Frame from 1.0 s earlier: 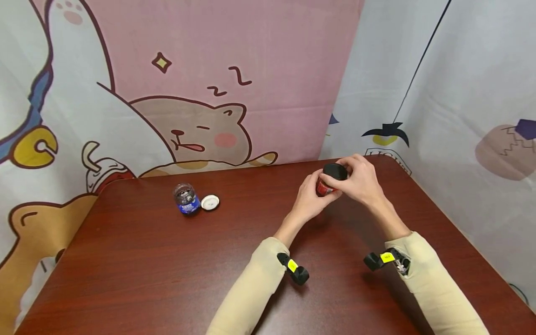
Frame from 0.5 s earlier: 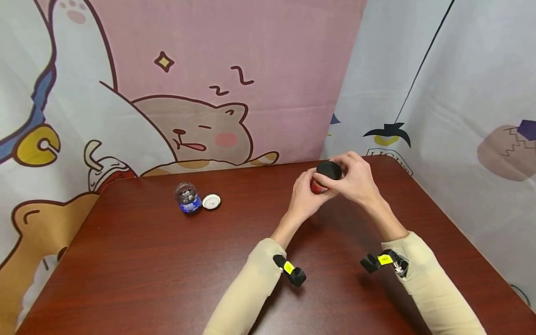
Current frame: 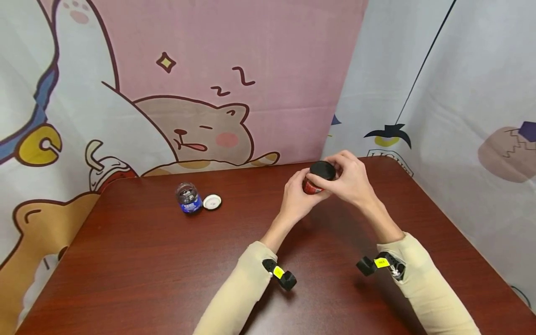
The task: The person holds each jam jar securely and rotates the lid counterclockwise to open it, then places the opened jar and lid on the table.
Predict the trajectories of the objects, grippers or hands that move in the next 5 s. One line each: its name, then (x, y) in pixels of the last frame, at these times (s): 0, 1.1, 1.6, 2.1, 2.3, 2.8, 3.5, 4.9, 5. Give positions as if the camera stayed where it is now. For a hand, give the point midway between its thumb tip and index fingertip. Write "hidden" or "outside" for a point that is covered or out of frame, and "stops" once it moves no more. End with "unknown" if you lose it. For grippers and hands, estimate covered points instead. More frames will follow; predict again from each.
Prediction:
glass jam jar with red label: (315, 181) (288, 187) (274, 190) (264, 193) (262, 193) (260, 194) (260, 199) (254, 195) (254, 195)
black jar lid with white inside: (322, 170) (295, 175) (280, 179) (270, 181) (269, 181) (268, 183) (266, 187) (261, 183) (261, 184)
left hand: (330, 181) (305, 186) (291, 189) (280, 192) (278, 192) (274, 193) (277, 201) (268, 194) (268, 195)
right hand: (323, 172) (295, 177) (280, 182) (269, 185) (266, 184) (263, 185) (260, 191) (261, 186) (261, 187)

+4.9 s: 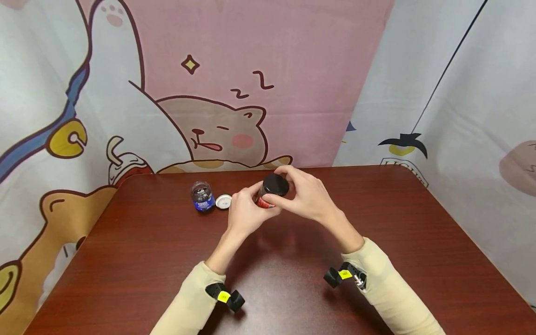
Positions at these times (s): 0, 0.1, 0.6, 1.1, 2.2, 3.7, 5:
glass jam jar with red label: (268, 196) (268, 196) (270, 199) (271, 202) (262, 192) (254, 189) (252, 191)
black jar lid with white inside: (276, 184) (276, 185) (278, 187) (277, 191) (282, 178) (275, 194) (275, 197)
left hand: (282, 196) (282, 196) (285, 202) (286, 210) (276, 197) (267, 193) (265, 195)
right hand: (276, 187) (276, 188) (275, 190) (275, 193) (284, 179) (280, 195) (281, 201)

